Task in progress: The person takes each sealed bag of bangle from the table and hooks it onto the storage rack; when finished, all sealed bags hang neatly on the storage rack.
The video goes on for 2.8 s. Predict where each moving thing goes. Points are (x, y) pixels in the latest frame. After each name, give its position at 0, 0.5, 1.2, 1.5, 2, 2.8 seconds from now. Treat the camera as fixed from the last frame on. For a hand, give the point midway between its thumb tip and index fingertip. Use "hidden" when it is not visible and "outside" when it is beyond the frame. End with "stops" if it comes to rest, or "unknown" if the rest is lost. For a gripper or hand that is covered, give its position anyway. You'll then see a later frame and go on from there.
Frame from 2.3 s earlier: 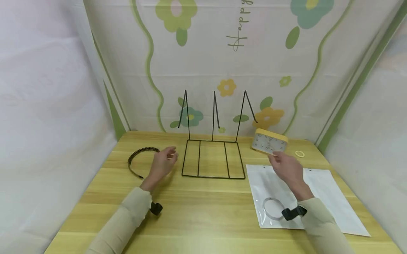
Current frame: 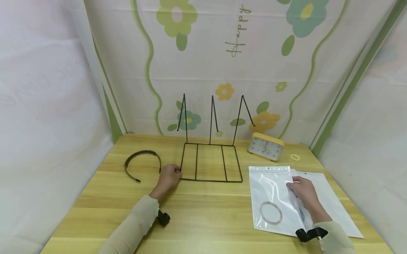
sealed bag with thin brownish bangle: (274, 198) (275, 196) (265, 185) (256, 178) (242, 167) hidden
right hand: (292, 183) (293, 179) (285, 167) (275, 162) (260, 150) unknown

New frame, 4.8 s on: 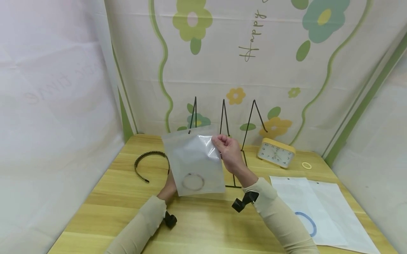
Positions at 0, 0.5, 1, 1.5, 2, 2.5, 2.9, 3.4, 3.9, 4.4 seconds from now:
sealed bag with thin brownish bangle: (195, 162) (196, 156) (198, 148) (203, 140) (199, 134) (199, 130) (198, 128) stops
right hand: (213, 141) (214, 134) (214, 126) (214, 120) (213, 117) (213, 112) (213, 111) (213, 112) (221, 125) (264, 158)

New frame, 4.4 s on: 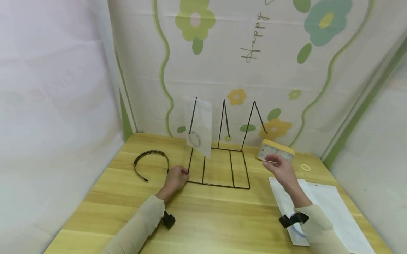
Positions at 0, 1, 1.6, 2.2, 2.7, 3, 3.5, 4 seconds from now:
sealed bag with blue bangle: (293, 207) (293, 207) (293, 207) (298, 209) (300, 210) (300, 209) (296, 204) (288, 198)
right hand: (264, 159) (316, 194) (309, 196) (311, 193) (315, 193) (316, 191) (313, 186) (305, 180)

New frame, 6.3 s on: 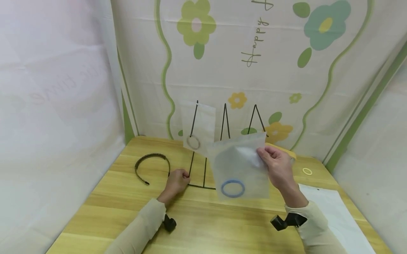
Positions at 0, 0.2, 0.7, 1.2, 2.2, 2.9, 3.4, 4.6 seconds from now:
sealed bag with blue bangle: (239, 168) (234, 168) (232, 168) (231, 164) (229, 148) (225, 139) (224, 135) (225, 131)
right hand: (258, 153) (253, 152) (250, 152) (250, 149) (245, 131) (242, 123) stops

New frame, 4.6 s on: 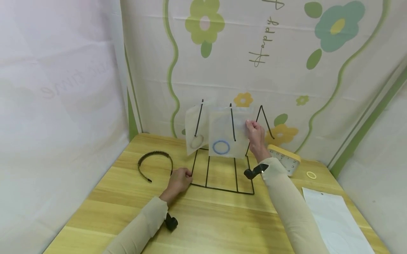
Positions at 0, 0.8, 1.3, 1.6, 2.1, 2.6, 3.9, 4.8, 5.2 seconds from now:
sealed bag with white bangle: (336, 222) (336, 222) (336, 222) (336, 222) (336, 222) (336, 222) (338, 214) (322, 194) (319, 190)
right hand: (248, 122) (282, 157) (319, 182) (342, 198) (351, 218) (344, 219) (360, 201) (336, 180) (330, 176)

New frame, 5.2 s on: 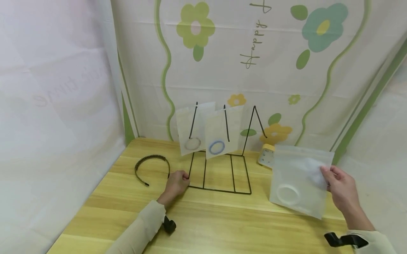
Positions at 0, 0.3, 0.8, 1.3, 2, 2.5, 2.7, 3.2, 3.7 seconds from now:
sealed bag with white bangle: (300, 181) (290, 175) (275, 170) (267, 164) (262, 159) (256, 150) (256, 146) (254, 140) (252, 136)
right hand: (323, 172) (313, 171) (298, 161) (289, 154) (283, 148) (277, 137) (276, 133) (273, 126) (271, 123)

